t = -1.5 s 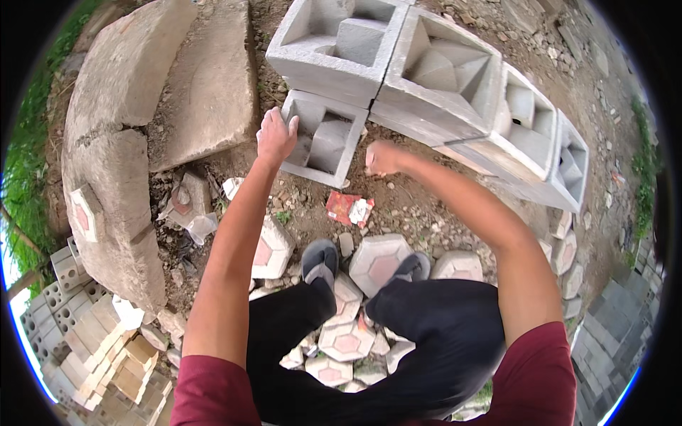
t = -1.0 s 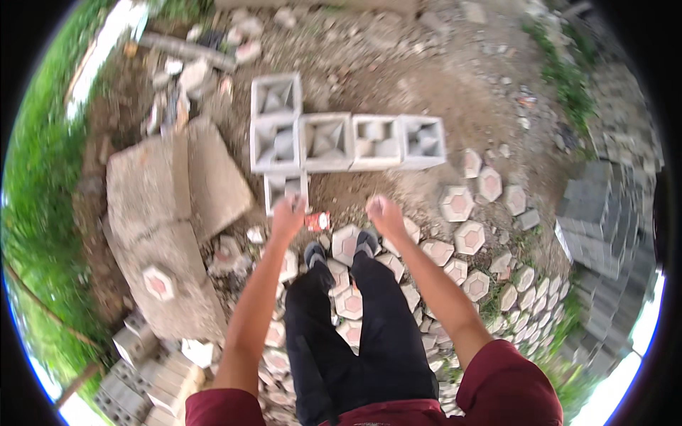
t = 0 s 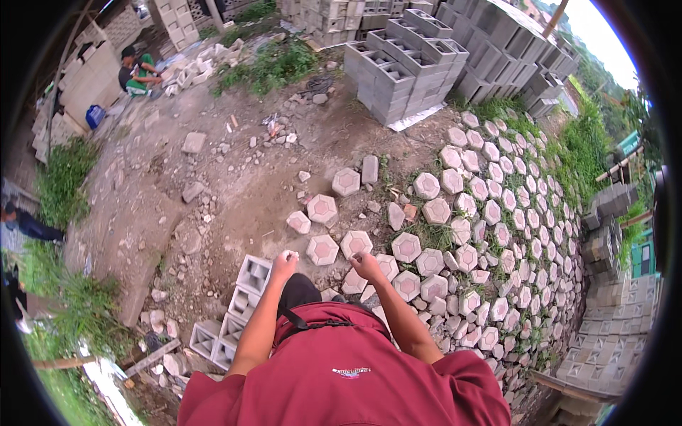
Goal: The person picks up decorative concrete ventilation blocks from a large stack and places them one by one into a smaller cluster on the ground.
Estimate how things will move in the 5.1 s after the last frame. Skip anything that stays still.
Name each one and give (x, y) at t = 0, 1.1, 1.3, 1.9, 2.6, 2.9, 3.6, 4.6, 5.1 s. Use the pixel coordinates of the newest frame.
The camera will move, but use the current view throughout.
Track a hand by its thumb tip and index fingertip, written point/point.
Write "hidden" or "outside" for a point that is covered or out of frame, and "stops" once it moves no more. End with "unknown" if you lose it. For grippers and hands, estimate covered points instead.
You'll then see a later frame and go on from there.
brownish-gray concrete ventilation block with triangular pattern: (435, 29) (435, 29) (435, 29) (435, 29) (435, 29) (435, 29) (436, 33) (448, 33) (450, 39)
left hand: (296, 253)/(296, 257) (382, 124)/(383, 131) (396, 106)/(395, 111) (442, 66)/(443, 70) (439, 36)/(439, 39) (429, 26)/(425, 32) (426, 26)/(422, 32) (436, 27)/(432, 35) (445, 45)/(441, 47)
right hand: (350, 259)/(355, 258) (410, 126)/(410, 131) (425, 103)/(427, 108) (464, 76)/(463, 81) (465, 49)/(465, 53) (456, 30)/(456, 34) (440, 31)/(438, 36) (454, 30)/(449, 33) (448, 26)/(442, 32)

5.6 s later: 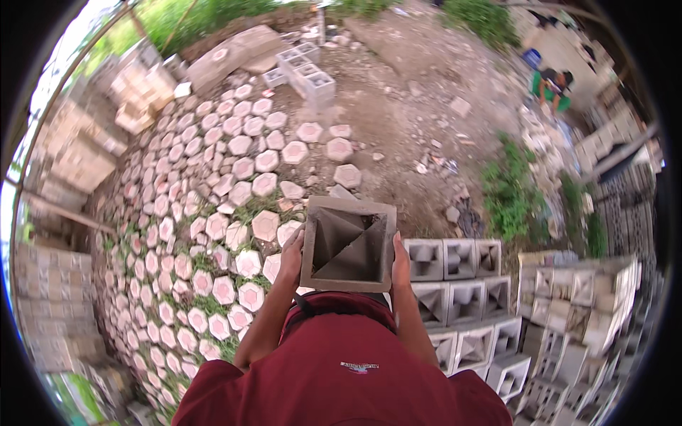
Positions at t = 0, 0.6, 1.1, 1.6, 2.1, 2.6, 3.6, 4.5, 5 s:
brownish-gray concrete ventilation block with triangular pattern: (348, 244) (318, 153) (289, 101) (248, 70) (233, 45) (226, 33) (242, 42) (265, 79) (273, 77)
left hand: (302, 232)/(311, 225) (275, 153)/(281, 151) (254, 106)/(260, 105) (219, 71)/(226, 72) (210, 49)/(215, 49) (209, 35)/(214, 36) (239, 37)/(242, 40) (265, 71)/(267, 74) (275, 68)/(276, 73)
right hand: (397, 238)/(388, 236) (355, 132)/(347, 141) (317, 81)/(309, 90) (273, 53)/(267, 61) (250, 30)/(245, 38) (242, 20)/(239, 26) (260, 38)/(257, 42) (278, 78)/(275, 81) (285, 77)/(283, 79)

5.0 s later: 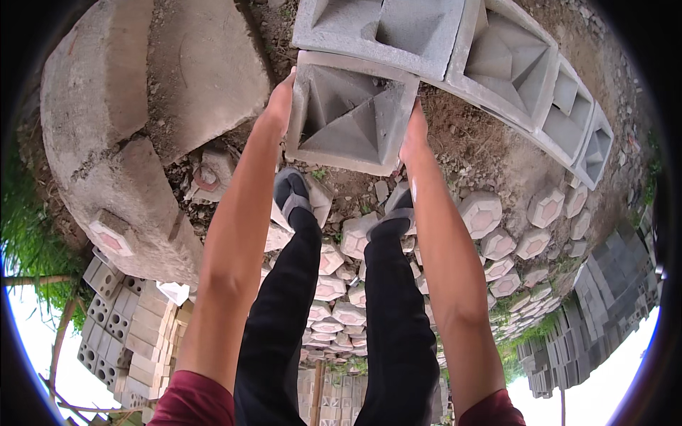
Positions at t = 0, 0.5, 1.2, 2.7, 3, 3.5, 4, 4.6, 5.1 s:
left hand: (296, 71)/(314, 78) (296, 72)/(314, 78) (283, 85)/(294, 89) (568, 393)/(560, 387) (582, 381)/(577, 376) (601, 357)/(596, 355) (606, 365)/(603, 364) (607, 352)/(605, 351) (610, 348)/(608, 347)
right hand: (414, 94)/(391, 92) (410, 96)/(388, 93) (436, 104)/(409, 108) (525, 410)/(521, 405) (554, 400)/(552, 393) (575, 380)/(575, 375) (584, 380)/(585, 375) (594, 363)/(593, 359) (602, 355)/(601, 352)

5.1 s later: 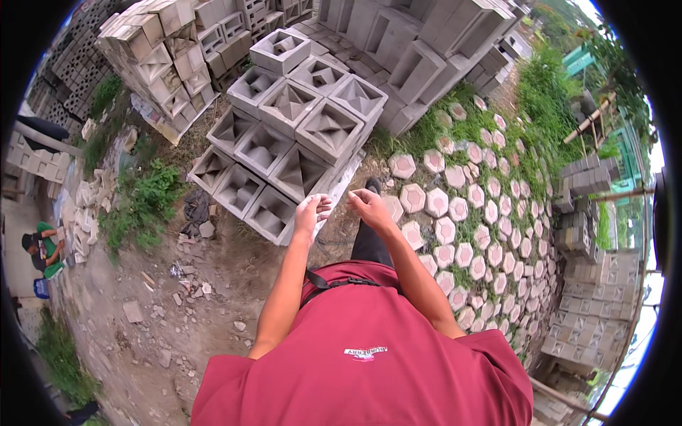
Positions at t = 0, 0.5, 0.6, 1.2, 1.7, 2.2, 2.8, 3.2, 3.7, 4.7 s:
light gray concrete ventilation block with triangular pattern: (358, 99) (358, 99) (354, 101) (356, 106) (376, 106) (351, 121) (332, 278) (340, 349) (340, 407) outside
left hand: (318, 196)/(326, 197) (353, 114)/(336, 111) (357, 112)/(338, 109) (359, 110)/(341, 107) (358, 120)/(356, 124) (340, 144)/(339, 141) (354, 312)/(344, 304) (373, 366)/(362, 358) (380, 415)/(366, 410) outside
right hand: (353, 194)/(351, 197) (371, 102)/(373, 95) (369, 98)/(370, 86) (372, 101)/(363, 92) (394, 95)/(384, 90) (365, 91)/(356, 89) (299, 242)/(301, 258) (296, 348)/(309, 346) (300, 416)/(313, 408) outside

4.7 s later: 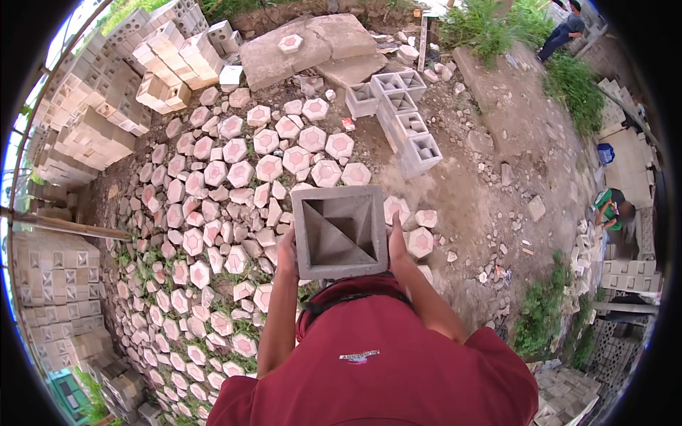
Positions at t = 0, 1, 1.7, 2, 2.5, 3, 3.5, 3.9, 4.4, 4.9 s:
light gray concrete ventilation block with triangular pattern: (340, 231) (341, 76) (362, 40) (364, 37) (346, 64) (344, 95) (355, 100) stops
left hand: (291, 226)/(305, 223) (315, 57)/(324, 63) (345, 19)/(352, 26) (351, 18)/(357, 26) (346, 47)/(348, 53) (345, 79)/(347, 85) (358, 84)/(358, 90) stops
right hand: (397, 212)/(366, 223) (375, 74)/(362, 73) (389, 45)/(382, 47) (391, 39)/(384, 42) (373, 72)/(363, 73) (361, 102)/(356, 102) (371, 108)/(367, 106) (374, 108)/(369, 107) stops

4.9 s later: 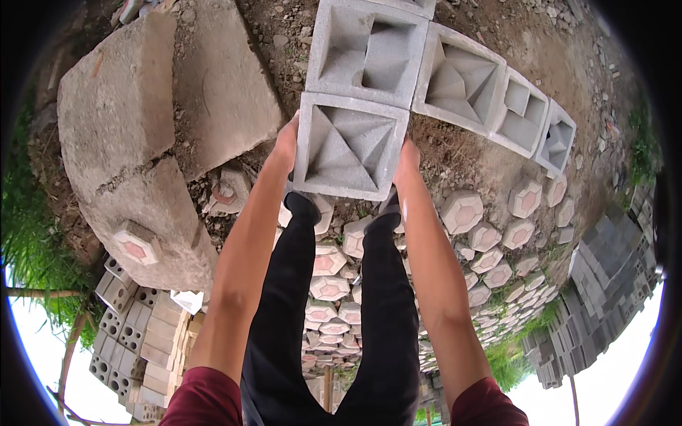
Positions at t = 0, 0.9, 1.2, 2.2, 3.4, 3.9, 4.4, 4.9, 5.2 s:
light gray concrete ventilation block with triangular pattern: (350, 147) (350, 133) stops
gray concrete ventilation block with triangular pattern: hidden hidden hidden (605, 311) (605, 311) (605, 311) (604, 304) (606, 321) (600, 337)
left hand: (299, 113)/(315, 118) (463, 368)/(453, 328) (525, 374)/(510, 358) (575, 342)/(571, 338) (595, 341)/(593, 339) (608, 314)/(607, 309) (605, 304)/(605, 296) (609, 322)/(606, 315) (596, 345)/(598, 337)
right hand: (400, 124)/(384, 126) (500, 361)/(485, 348) (499, 370)/(488, 363) (556, 359)/(552, 355) (583, 346)/(581, 342) (596, 327)/(593, 326) (600, 309)/(600, 305) (603, 323)/(603, 318) (601, 334)/(602, 328)

